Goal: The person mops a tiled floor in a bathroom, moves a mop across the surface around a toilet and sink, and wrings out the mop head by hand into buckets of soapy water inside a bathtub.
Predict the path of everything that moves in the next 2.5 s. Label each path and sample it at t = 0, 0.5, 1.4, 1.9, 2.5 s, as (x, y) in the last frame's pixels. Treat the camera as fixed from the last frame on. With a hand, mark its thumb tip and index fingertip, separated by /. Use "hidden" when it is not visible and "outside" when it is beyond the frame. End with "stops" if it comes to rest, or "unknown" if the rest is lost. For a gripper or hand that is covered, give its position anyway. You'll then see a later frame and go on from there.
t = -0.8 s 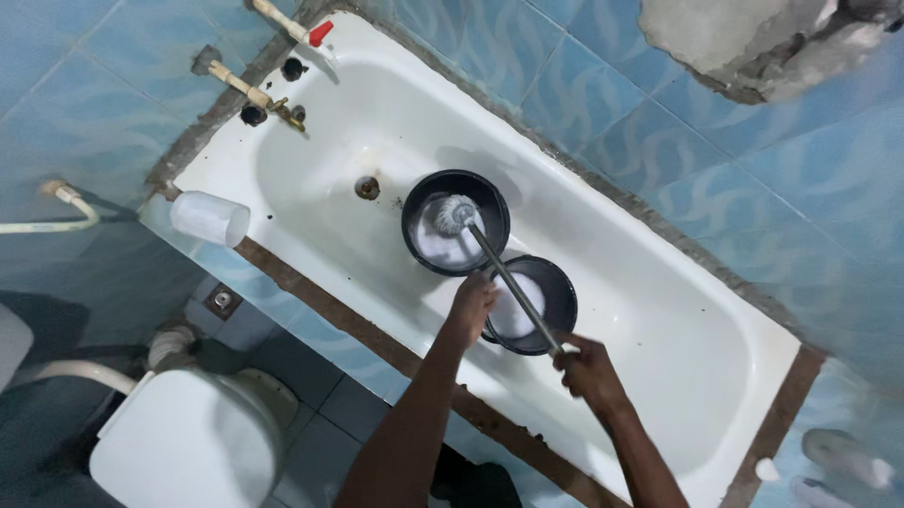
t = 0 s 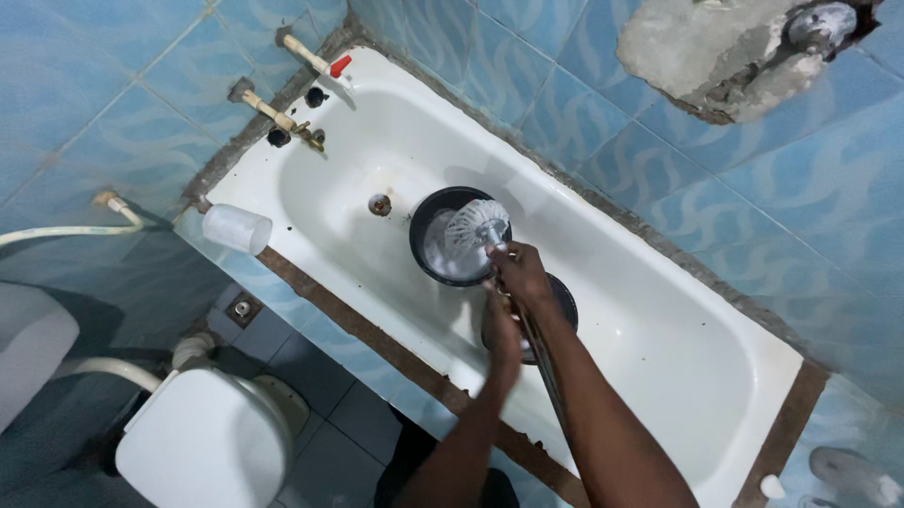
white string mop with metal handle: (493, 250) (504, 282) (476, 324) (469, 310) (464, 341)
left hand: (484, 288)/(512, 289) (460, 206)/(503, 203) (478, 252)/(498, 250) (495, 234)/(499, 239) (484, 254)/(509, 267)
right hand: (486, 247)/(489, 263) (503, 302)/(493, 309) (473, 196)/(475, 194) (467, 175)/(481, 182) (511, 180)/(496, 174)

